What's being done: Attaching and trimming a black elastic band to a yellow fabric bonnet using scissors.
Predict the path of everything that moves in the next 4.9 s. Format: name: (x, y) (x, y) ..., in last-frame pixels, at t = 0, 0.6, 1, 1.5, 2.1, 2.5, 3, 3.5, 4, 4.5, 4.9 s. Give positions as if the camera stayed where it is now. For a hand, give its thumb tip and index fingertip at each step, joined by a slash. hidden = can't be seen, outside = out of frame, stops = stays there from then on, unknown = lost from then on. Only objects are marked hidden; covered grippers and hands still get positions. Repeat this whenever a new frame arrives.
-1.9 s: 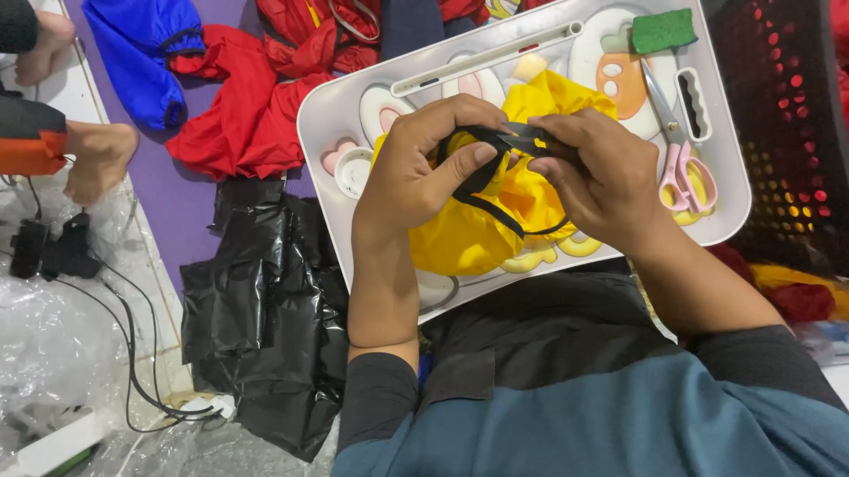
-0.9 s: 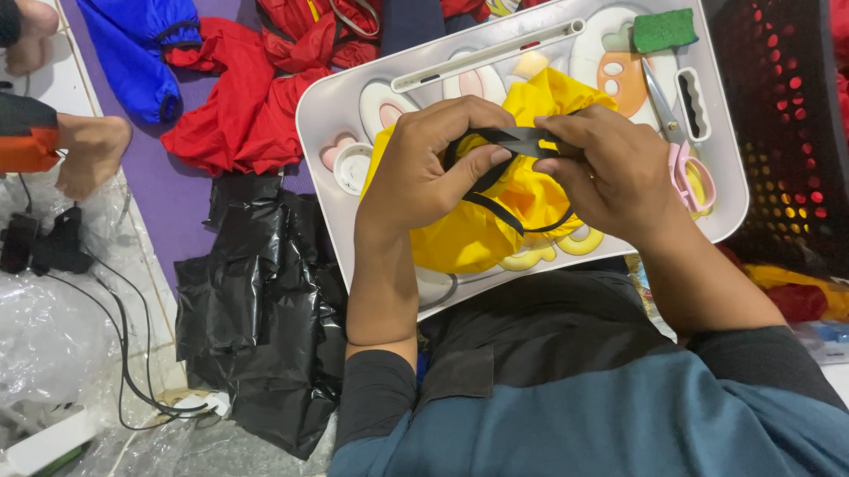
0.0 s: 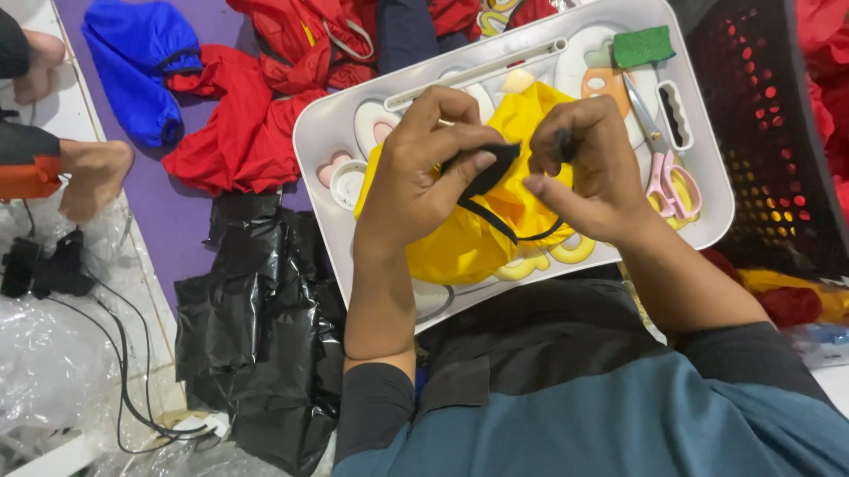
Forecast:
yellow fabric bonnet with black elastic: (496, 192) (488, 161) (488, 107) (492, 160) (486, 164) (485, 170) (480, 172) stops
small black thread snips: (565, 146) (553, 155) (581, 159) (592, 123) (556, 132) (554, 125) (535, 137) (532, 142) (551, 135) (548, 139) (528, 140)
left hand: (492, 150)/(501, 142) (432, 111)/(437, 128) (404, 115)/(409, 113) (484, 136)/(494, 127) (465, 114)/(482, 113) (490, 134)/(497, 122) (483, 136)/(498, 130) (481, 135)/(494, 139) (474, 134)/(490, 139) (465, 118)/(489, 126) (473, 121)/(493, 132)
right hand: (528, 174)/(552, 140) (556, 105)/(562, 111) (567, 104)/(581, 113) (538, 119)/(532, 122) (539, 146)/(553, 105) (549, 137)/(560, 102) (536, 149)/(547, 121) (535, 156)/(542, 124) (542, 151)/(559, 114) (540, 156)/(554, 122) (525, 156)/(532, 124)

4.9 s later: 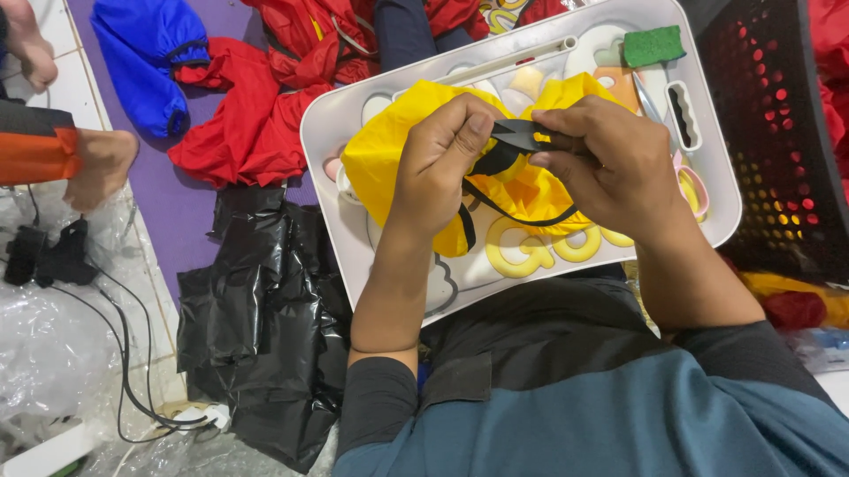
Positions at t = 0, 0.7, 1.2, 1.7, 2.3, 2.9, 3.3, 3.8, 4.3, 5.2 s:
yellow fabric bonnet with black elastic: (488, 167) (490, 164) (490, 164) (493, 166) (501, 124) (494, 126) (494, 118) (506, 106) (479, 140) (529, 125)
small black thread snips: (539, 136) (562, 138) (559, 140) (581, 128) (578, 99) (593, 97) (541, 169) (667, 106) (646, 71) (577, 154)
left hand: (485, 115)/(504, 127) (471, 103)/(494, 122) (470, 104)/(497, 129) (508, 127)/(516, 121) (429, 106)/(436, 125) (446, 108)/(440, 94) (468, 129)/(460, 121) (367, 106)/(384, 93) (331, 121)/(337, 124) (471, 107)/(471, 129)
right hand: (534, 152)/(544, 120) (549, 161)/(568, 124) (553, 148)/(559, 118) (553, 147)/(592, 116) (550, 71)/(560, 75) (566, 81)/(572, 80) (493, 151)/(508, 123) (652, 62)/(648, 67) (592, 88)/(602, 89) (574, 108)/(577, 114)

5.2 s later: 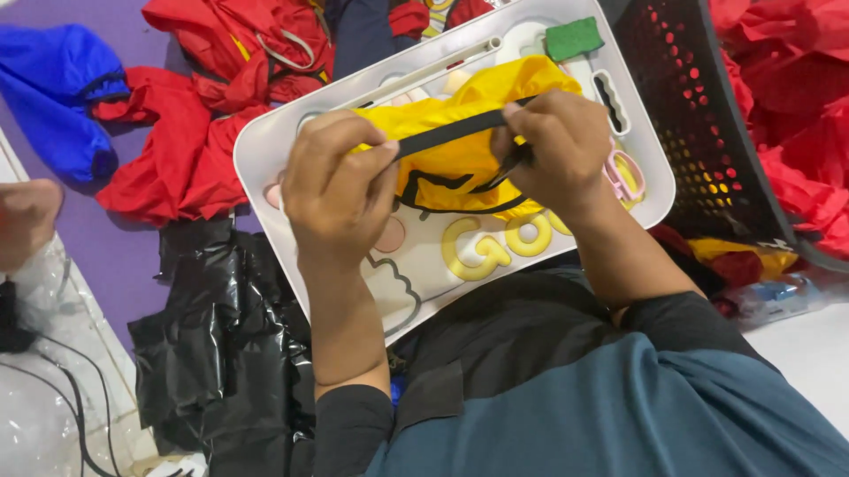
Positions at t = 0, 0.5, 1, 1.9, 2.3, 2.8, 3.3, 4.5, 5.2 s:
yellow fabric bonnet with black elastic: (458, 139) (436, 147) (431, 141) (439, 131) (406, 155) (397, 169) (414, 170) (432, 142) (449, 139)
small black thread snips: (512, 159) (548, 155) (543, 136) (558, 158) (559, 179) (586, 129) (538, 142) (614, 135) (631, 124)
left hand: (393, 131)/(396, 153) (343, 150)/(348, 177) (350, 130)/(358, 148) (346, 151)/(343, 170) (280, 179)/(289, 202) (263, 188)/(276, 206) (346, 138)/(349, 149) (351, 135)/(337, 134) (374, 141)/(364, 140)
right hand: (502, 115)/(506, 120) (548, 105)/(555, 110) (501, 131)/(521, 115) (554, 110)/(558, 115) (540, 143)/(561, 136) (577, 101)/(583, 103) (507, 135)/(503, 110) (597, 87)/(604, 99) (607, 72)/(616, 79)

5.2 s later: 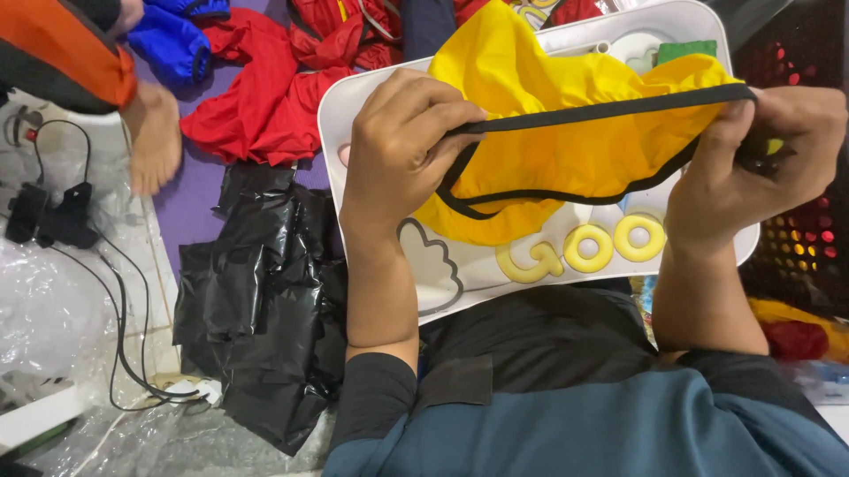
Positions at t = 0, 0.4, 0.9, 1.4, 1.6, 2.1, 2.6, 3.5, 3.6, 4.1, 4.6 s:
yellow fabric bonnet with black elastic: (557, 133) (533, 137) (533, 135) (534, 141) (536, 138) (537, 138) (534, 142) (534, 127) (536, 129) (536, 150) (533, 151)
small black thread snips: (759, 156) (707, 161) (581, 211) (588, 212) (593, 213) (594, 209) (604, 206) (636, 210) (642, 204) (623, 197) (613, 159)
left hand: (482, 119)/(474, 116) (461, 109)/(454, 124) (505, 133)/(495, 152) (507, 130)/(501, 136) (493, 125)/(486, 133) (507, 130)/(487, 136) (521, 145)/(517, 142) (465, 110)/(466, 113) (461, 111)/(477, 96) (539, 151)/(538, 143) (515, 143)/(524, 132)
right hand: (749, 96)/(753, 106) (649, 133)/(692, 104) (546, 163)/(559, 149) (554, 164)/(567, 152) (563, 157)/(576, 154) (561, 155)/(574, 149) (573, 144)/(585, 140) (620, 139)/(625, 144) (614, 141)/(622, 139) (567, 162)/(573, 151) (600, 170)/(614, 119)

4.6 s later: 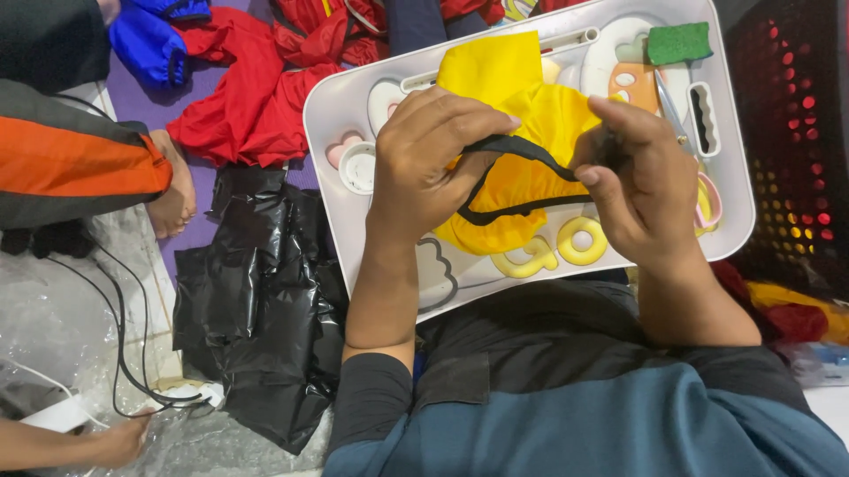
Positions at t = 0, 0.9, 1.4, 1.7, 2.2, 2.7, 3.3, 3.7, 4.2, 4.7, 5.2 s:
small black thread snips: (600, 148) (562, 170) (556, 170) (576, 162) (589, 151) (571, 159) (561, 165) (573, 166) (579, 167) (571, 167) (566, 171)
left hand: (499, 136)/(506, 124) (503, 139)/(510, 141) (498, 137)/(508, 140) (501, 133)/(508, 135) (496, 134)/(504, 130) (481, 132)/(499, 127) (496, 137)/(504, 144) (492, 138)/(508, 151) (497, 143)/(508, 149) (498, 142)/(506, 149) (496, 147)/(511, 155)
right hand: (588, 160)/(600, 106) (552, 184)/(556, 150) (550, 185)/(553, 153) (560, 178)/(566, 139) (578, 168)/(585, 127) (558, 180)/(560, 136) (552, 186)/(554, 146) (565, 186)/(563, 145) (568, 186)/(562, 148) (562, 184)/(563, 149) (561, 190)/(555, 155)

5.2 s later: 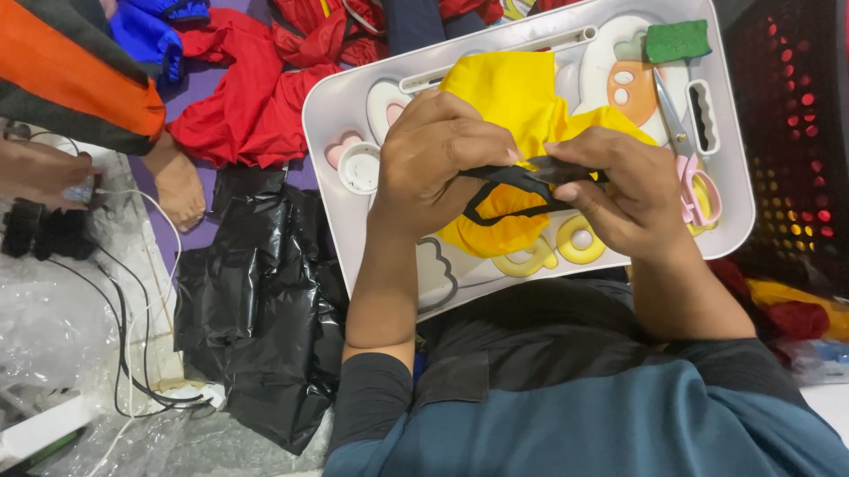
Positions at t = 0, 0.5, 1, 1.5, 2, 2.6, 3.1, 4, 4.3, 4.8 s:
small black thread snips: (565, 170) (564, 174) (556, 174) (570, 169) (566, 168) (569, 157) (552, 159) (567, 148) (555, 158) (549, 161)
left hand: (495, 146)/(509, 154) (499, 148)/(510, 157) (507, 155)/(514, 157) (492, 143)/(505, 153) (485, 142)/(489, 137) (498, 126)/(488, 131) (508, 119)/(501, 138) (508, 122)/(495, 141) (514, 131)/(487, 144) (494, 131)/(489, 154)
right hand: (560, 188)/(554, 154) (556, 190)/(548, 158) (552, 190)/(544, 155) (562, 182)/(555, 151) (558, 178)/(558, 149) (554, 171)/(572, 132) (543, 168)/(547, 136) (556, 158)/(565, 121) (535, 180)/(552, 140) (534, 174)/(555, 147)

